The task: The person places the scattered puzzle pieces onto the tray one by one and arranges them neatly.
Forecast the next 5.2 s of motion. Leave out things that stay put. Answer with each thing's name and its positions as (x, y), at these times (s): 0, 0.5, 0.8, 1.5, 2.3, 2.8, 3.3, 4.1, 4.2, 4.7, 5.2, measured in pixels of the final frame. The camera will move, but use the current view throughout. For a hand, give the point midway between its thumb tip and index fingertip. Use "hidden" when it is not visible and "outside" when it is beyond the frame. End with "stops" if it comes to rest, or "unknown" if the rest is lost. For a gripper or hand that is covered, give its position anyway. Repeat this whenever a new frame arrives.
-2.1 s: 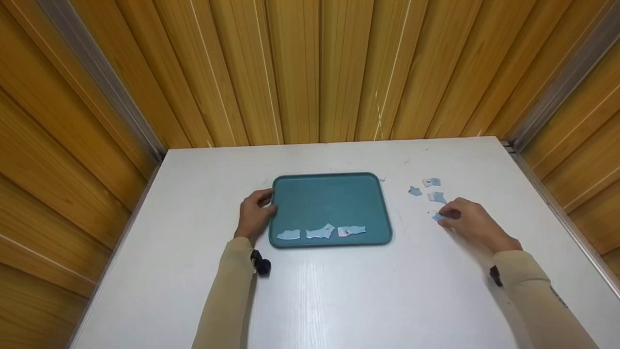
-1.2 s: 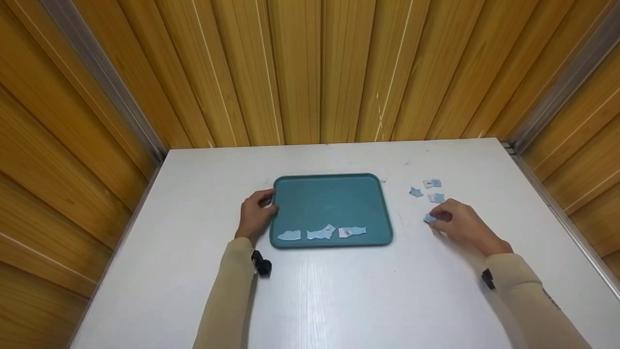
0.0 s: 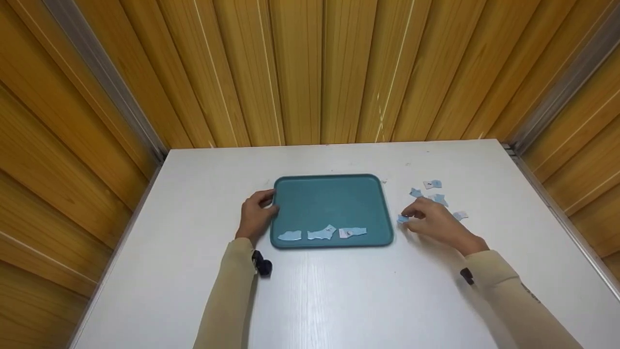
small square light blue puzzle piece: (402, 220) (392, 223) (387, 226) (381, 230) stops
right hand: (409, 224) (400, 227) (395, 230) (386, 235) (386, 236) (389, 233) (405, 220) (447, 206) (450, 208) (460, 214) (464, 217)

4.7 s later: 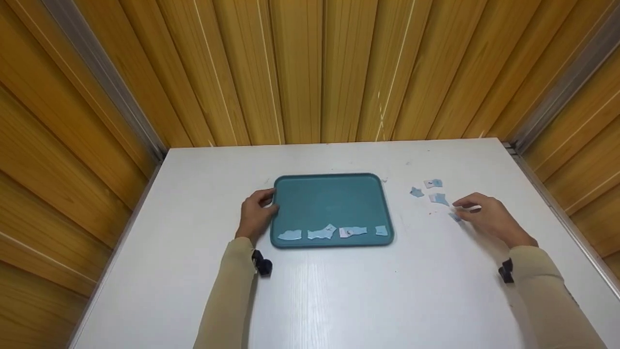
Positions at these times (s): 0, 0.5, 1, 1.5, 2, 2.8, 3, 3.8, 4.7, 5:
light blue puzzle piece with pinkish end: (456, 215) (456, 216) (456, 217) (458, 217) (459, 217) (457, 217) (457, 216) (446, 210) (406, 205) (388, 205)
right hand: (461, 213) (464, 217) (466, 220) (469, 222) (469, 223) (469, 225) (470, 224) (459, 217) (418, 211) (400, 212)

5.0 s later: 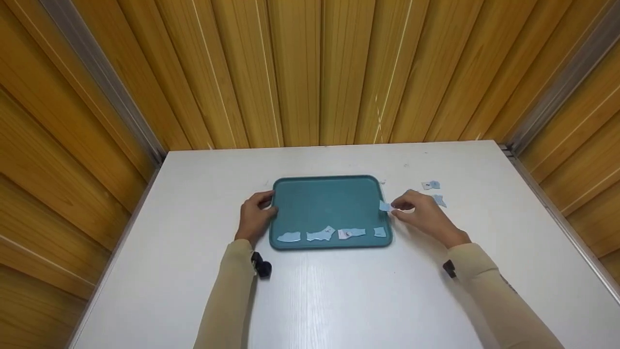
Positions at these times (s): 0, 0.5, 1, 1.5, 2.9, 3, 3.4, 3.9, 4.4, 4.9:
light blue puzzle piece with pinkish end: (387, 207) (356, 209) (337, 211) (321, 215) (290, 221) (289, 223) stops
right hand: (398, 213) (367, 215) (346, 218) (330, 220) (299, 224) (298, 225) (295, 228) (298, 225) (317, 210) (342, 201)

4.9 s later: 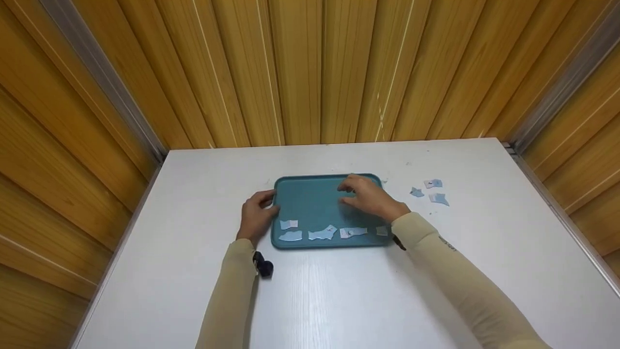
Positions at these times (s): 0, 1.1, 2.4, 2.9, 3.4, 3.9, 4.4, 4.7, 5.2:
light blue puzzle piece with white edge: (439, 199) hidden (437, 198) (439, 198) (439, 199) (438, 199) (437, 200) (428, 199) (408, 195)
right hand: (344, 199) (400, 194) (444, 201) (449, 202) (449, 205) (448, 204) (446, 205) (437, 204) (416, 200)

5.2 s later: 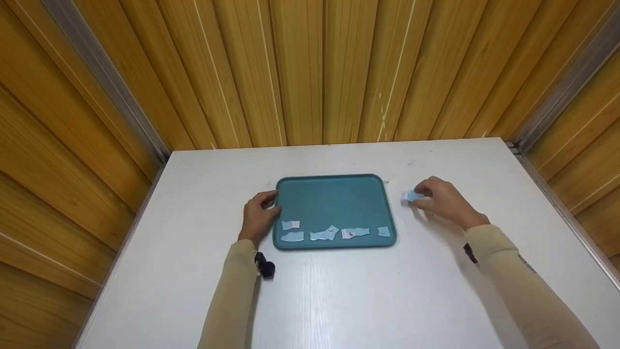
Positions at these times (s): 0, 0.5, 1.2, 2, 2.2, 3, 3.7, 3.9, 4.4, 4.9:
light blue puzzle piece with white edge: (411, 196) (385, 196) (356, 202) (331, 210) (328, 212) (317, 220) stops
right hand: (419, 201) (395, 201) (366, 207) (341, 215) (338, 216) (327, 224) (326, 225) (332, 222) (350, 214) (366, 207)

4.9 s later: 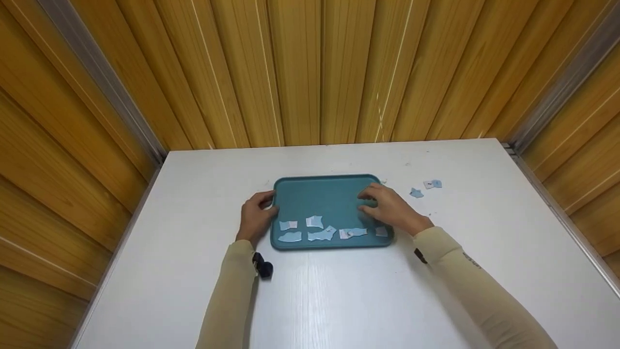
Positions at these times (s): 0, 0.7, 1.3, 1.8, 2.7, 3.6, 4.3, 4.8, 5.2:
star-shaped light blue puzzle piece: (416, 193) (416, 193) (416, 193) (417, 193) (415, 193) (416, 198) (415, 198) (404, 195) (392, 196)
right hand: (363, 207) (400, 194) (420, 193) (425, 196) (423, 198) (425, 202) (422, 202) (411, 199) (399, 199)

